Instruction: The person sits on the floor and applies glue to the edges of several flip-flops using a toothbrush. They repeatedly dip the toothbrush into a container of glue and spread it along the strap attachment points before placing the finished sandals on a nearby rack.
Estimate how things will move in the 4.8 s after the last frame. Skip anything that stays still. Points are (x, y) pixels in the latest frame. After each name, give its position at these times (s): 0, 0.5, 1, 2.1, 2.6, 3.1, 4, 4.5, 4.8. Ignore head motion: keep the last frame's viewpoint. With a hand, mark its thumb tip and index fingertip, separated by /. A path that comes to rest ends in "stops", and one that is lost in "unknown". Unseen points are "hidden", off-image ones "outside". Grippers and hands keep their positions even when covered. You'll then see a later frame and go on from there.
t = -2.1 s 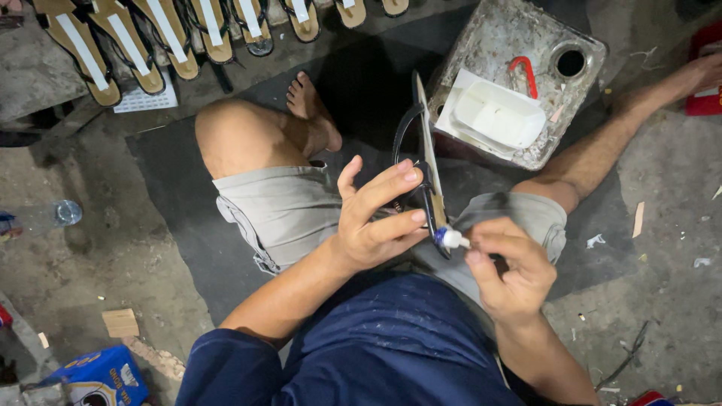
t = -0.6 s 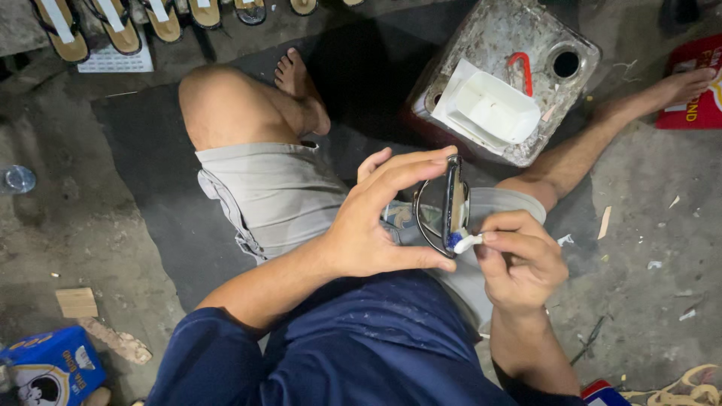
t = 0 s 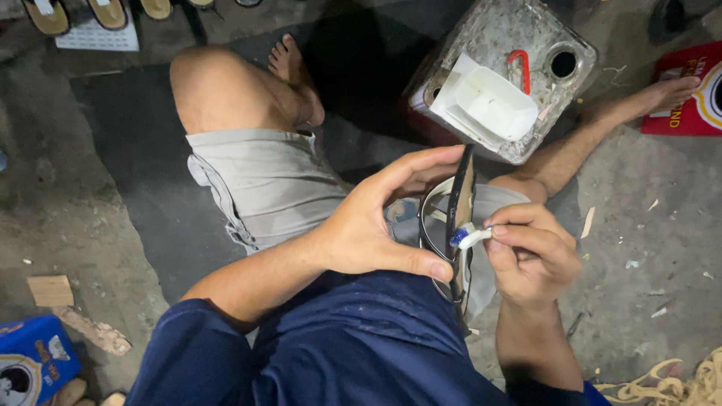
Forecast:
white and blue toothbrush: (487, 233) (493, 244) (485, 251) (497, 219) (537, 255) (513, 218) (543, 188) (508, 184) (499, 205)
tan sandal with black straps and long white strip: (460, 231) (455, 240) (451, 246) (457, 262) (430, 163) (440, 130) (435, 147) (475, 183) (481, 172)
left hand: (440, 277)/(449, 154) (435, 270)/(452, 155) (426, 249)/(447, 152) (425, 268)/(459, 170) (374, 141)/(403, 71) (415, 190)/(449, 141) (401, 185)/(417, 156) (433, 240)/(449, 202) (435, 236)/(454, 196)
right hand: (489, 232)/(502, 227) (494, 244)/(507, 235) (488, 253)/(496, 246) (497, 226)/(509, 218) (476, 265)/(476, 238) (454, 232)/(454, 214) (554, 199)/(553, 187) (514, 187)/(524, 181) (505, 205)/(515, 201)

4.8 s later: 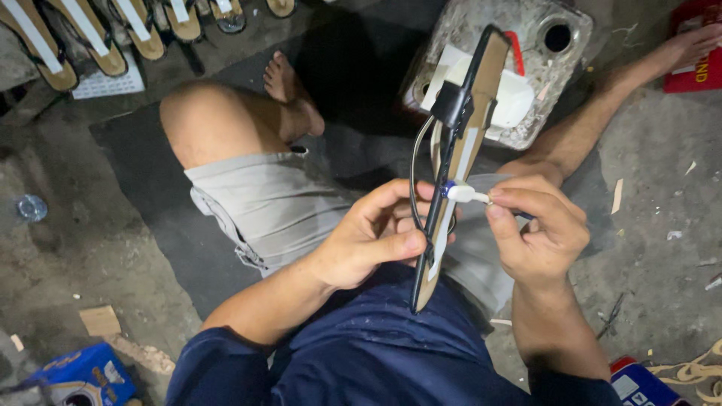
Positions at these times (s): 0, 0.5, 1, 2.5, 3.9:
white and blue toothbrush: (485, 198) (475, 231) (469, 229) (475, 249) hidden
tan sandal with black straps and long white strip: (457, 169) (444, 148) (430, 145) (426, 147) (416, 178)
left hand: (417, 242)/(435, 196) (411, 233)/(422, 185) (412, 223)/(416, 169) (412, 223)/(415, 174) (428, 213)/(401, 171)
right hand: (492, 198)/(501, 193) (480, 231)/(487, 224) (477, 227)/(486, 222) (482, 246)/(490, 241) (516, 100)/(511, 92)

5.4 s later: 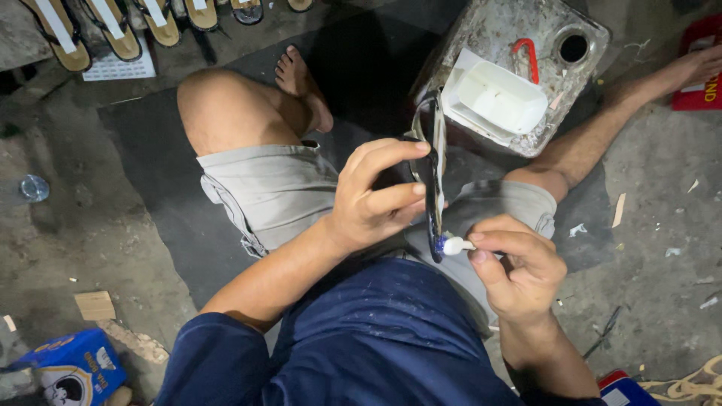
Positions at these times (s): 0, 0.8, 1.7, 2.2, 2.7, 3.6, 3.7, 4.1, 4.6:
white and blue toothbrush: (472, 246) (505, 162) (504, 191) (509, 192) (498, 156) (551, 129) (567, 162) (481, 197) (489, 197)
tan sandal with black straps and long white strip: (434, 178) (441, 219) (429, 224) (433, 223) (419, 222) (405, 206) (410, 210) (429, 229) (429, 232)
left hand: (436, 197)/(420, 182) (426, 215)/(450, 154) (427, 204)/(455, 146) (429, 204)/(463, 147) (408, 175)/(436, 139) (392, 159)/(415, 169) (395, 164)/(419, 174) (413, 177)/(431, 194) (412, 184)/(432, 201)
right hand: (474, 249)/(478, 239) (507, 176)/(518, 164) (512, 194)/(520, 186) (518, 195)/(527, 187) (514, 168)/(520, 160) (548, 137)/(561, 135) (557, 164)/(568, 156) (489, 198)/(497, 193) (499, 201)/(507, 193)

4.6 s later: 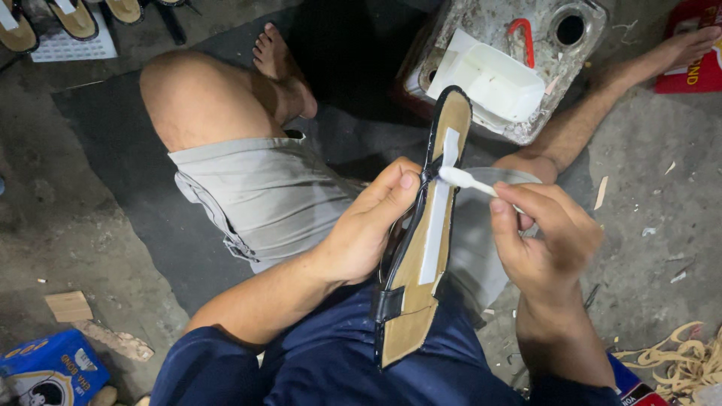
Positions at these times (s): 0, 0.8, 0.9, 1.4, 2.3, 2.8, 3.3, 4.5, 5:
white and blue toothbrush: (487, 189) (462, 231) (460, 239) (466, 267) (486, 199) (564, 104) (509, 26) (437, 103) (427, 121)
tan sandal with black straps and long white strip: (426, 228) (427, 192) (427, 184) (427, 182) (422, 182) (385, 141) (338, 181) hidden hidden
left hand: (408, 177)/(428, 195) (398, 176)/(411, 188) (398, 175)/(410, 185) (405, 168)/(416, 184) (384, 155)/(405, 161) (378, 221)/(364, 126) (264, 201)/(223, 131) unknown
right hand: (497, 194)/(507, 187) (462, 231)/(476, 224) (462, 239)/(474, 233) (472, 265)/(481, 255) (487, 210)/(477, 201) (543, 149)/(511, 136) (436, 126)/(475, 115) (408, 132)/(423, 122) (397, 144)/(416, 136)

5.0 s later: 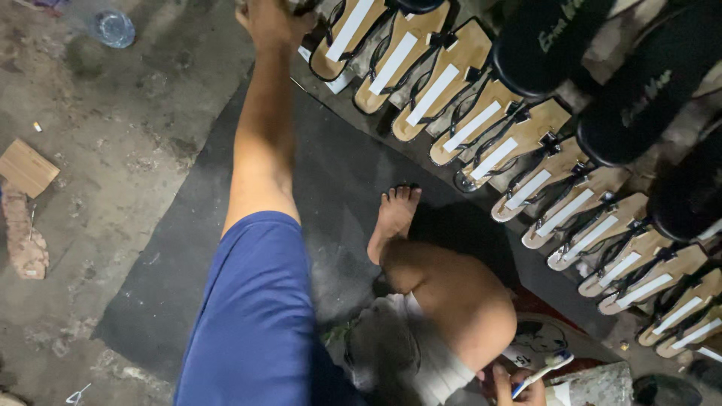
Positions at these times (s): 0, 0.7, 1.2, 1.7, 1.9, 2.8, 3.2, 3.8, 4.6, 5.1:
white and blue toothbrush: (537, 376) (534, 377) outside outside outside outside (592, 388) outside outside outside
tan sandal with black straps and white strip: hidden hidden (626, 398) outside outside outside outside outside outside outside
right hand: (500, 358)/(517, 369) (505, 367)/(511, 375) outside outside outside outside (595, 404)/(594, 395) outside outside outside

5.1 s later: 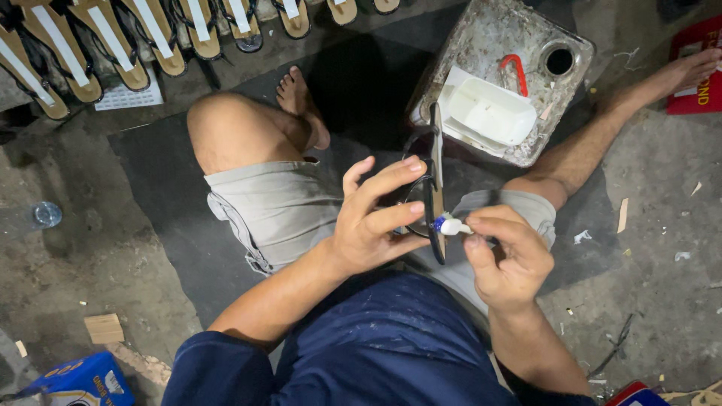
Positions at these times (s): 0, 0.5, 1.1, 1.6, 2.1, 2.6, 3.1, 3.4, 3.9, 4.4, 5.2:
white and blue toothbrush: (467, 230) (480, 223) (478, 234) (480, 237) (481, 239) (481, 256) (462, 235) (515, 124) (528, 155) (470, 212) (471, 226)
tan sandal with black straps and white strip: (435, 183) (450, 227) (444, 223) (449, 228) (450, 246) (443, 250) (425, 240) (397, 246) (399, 261) (437, 243) (440, 247)
left hand: (435, 242)/(421, 206) (439, 280)/(433, 207) (437, 287)/(425, 183) (439, 293)/(431, 175) (431, 301)/(438, 181) (422, 296)/(434, 178) (383, 222)/(412, 148) (369, 172)/(421, 193) (385, 187)/(417, 176) (412, 197)/(425, 148) (415, 213)/(421, 158)
right hand: (468, 233)/(476, 221) (481, 228)/(491, 218) (479, 239)/(488, 229) (485, 237)/(495, 228) (488, 234)/(495, 225) (487, 253)/(494, 241) (486, 222)/(488, 215) (509, 128)/(506, 123) (525, 161)/(527, 153) (475, 212)/(482, 203) (480, 226)/(487, 219)

